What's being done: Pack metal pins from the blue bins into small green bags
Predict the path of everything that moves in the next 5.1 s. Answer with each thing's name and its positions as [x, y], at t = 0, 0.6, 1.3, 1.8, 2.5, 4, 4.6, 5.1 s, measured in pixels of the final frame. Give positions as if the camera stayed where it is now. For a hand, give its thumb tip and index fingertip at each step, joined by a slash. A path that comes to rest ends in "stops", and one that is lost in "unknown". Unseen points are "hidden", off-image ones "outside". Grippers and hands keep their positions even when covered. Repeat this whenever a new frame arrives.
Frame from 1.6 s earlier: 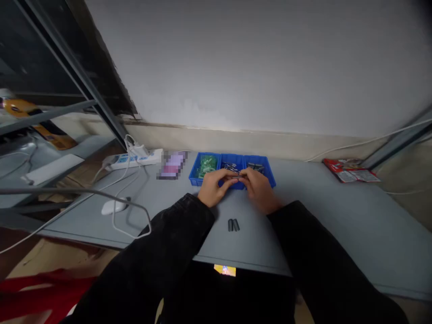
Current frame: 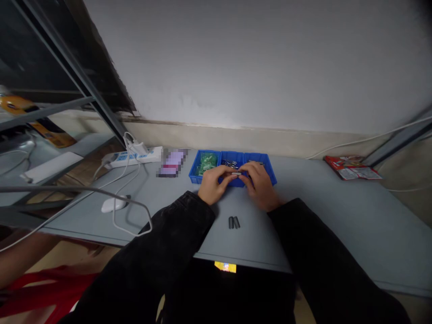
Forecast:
left hand: [237, 176]/[237, 173] [238, 178]/[238, 174] [238, 177]/[238, 174] [237, 177]/[238, 174] [239, 178]/[237, 175] [238, 177]/[238, 174] [239, 177]/[238, 174] [224, 171]/[233, 172]

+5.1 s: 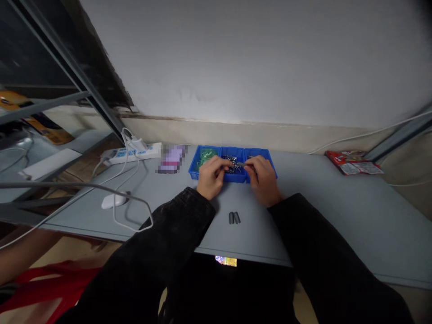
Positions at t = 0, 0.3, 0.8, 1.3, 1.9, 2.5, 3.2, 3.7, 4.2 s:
left hand: [224, 167]/[233, 167] [222, 175]/[234, 174] [221, 184]/[232, 187] [221, 172]/[229, 172] [224, 164]/[231, 162] [238, 172]/[239, 169] stops
right hand: [246, 166]/[244, 168] [245, 167]/[243, 168] [245, 167]/[243, 168] [244, 167]/[242, 168] [244, 168]/[242, 168] [242, 171]/[239, 170] [242, 170]/[240, 174] stops

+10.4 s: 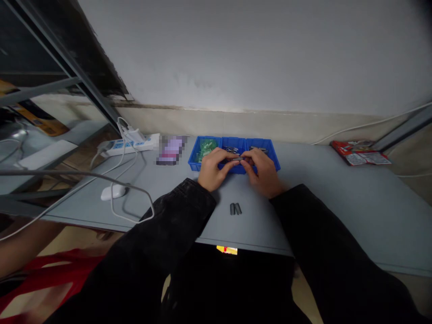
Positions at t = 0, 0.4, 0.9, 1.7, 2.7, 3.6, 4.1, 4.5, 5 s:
gray metal pin: [238, 159] [238, 159] [239, 159] [239, 160] [239, 160] [240, 160] [240, 160] [255, 150] hidden
left hand: [240, 162]/[238, 159] [239, 160]/[239, 159] [239, 161]/[239, 161] [239, 162]/[239, 159] [238, 161]/[239, 158] [239, 162]/[239, 160] [241, 165]/[240, 162] [229, 154]/[227, 151] [227, 159]/[224, 160]
right hand: [243, 162]/[240, 159] [242, 163]/[239, 159] [242, 162]/[239, 160] [243, 162]/[238, 160] [240, 164]/[238, 159] [242, 162]/[239, 160] [244, 160]/[240, 161] [259, 149]/[257, 150] [271, 153]/[269, 141]

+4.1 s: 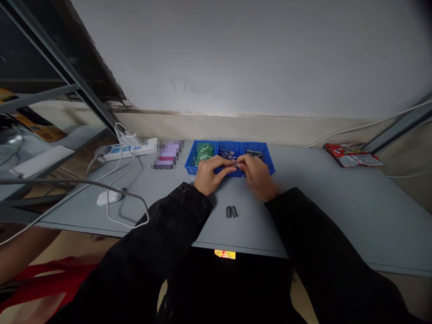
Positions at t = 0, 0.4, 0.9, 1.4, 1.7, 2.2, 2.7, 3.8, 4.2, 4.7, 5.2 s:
gray metal pin: [236, 164] [250, 153] hidden hidden hidden hidden hidden hidden hidden hidden hidden
dark gray metal pin: [235, 212] [235, 212] [235, 212] [235, 212] [235, 212] [231, 198] [230, 196] [235, 168] stops
thick dark gray metal pin: [229, 212] [229, 212] [229, 212] [229, 212] [229, 212] [228, 199] [235, 199] [237, 204] stops
left hand: [236, 169]/[236, 165] [224, 157]/[223, 155] [223, 163]/[220, 164] [223, 161]/[221, 163] [225, 163]/[225, 166] [229, 166]/[229, 172] [232, 169]/[232, 174] [233, 170]/[234, 168] stops
right hand: [239, 163]/[236, 165] [254, 152]/[252, 153] [266, 156]/[264, 145] [265, 151]/[264, 147] [223, 211]/[232, 193] [226, 209]/[228, 203] [226, 197]/[228, 200] [237, 169]/[234, 167] stops

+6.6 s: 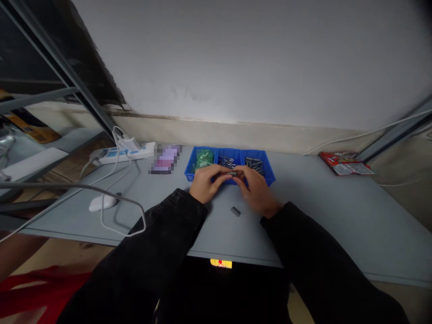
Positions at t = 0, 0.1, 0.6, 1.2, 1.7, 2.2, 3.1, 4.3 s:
left hand: [231, 176]/[232, 173] [232, 176]/[232, 174] [232, 177]/[233, 174] [232, 177]/[233, 174] [233, 177]/[233, 174] [232, 177]/[232, 174] [216, 169]/[226, 168] [205, 173]/[218, 172]
right hand: [235, 178]/[232, 173] [235, 177]/[233, 174] [235, 176]/[234, 177] [235, 177]/[234, 178] [235, 177]/[234, 178] [235, 177]/[233, 178] [242, 172]/[238, 173] [240, 173]/[237, 174]

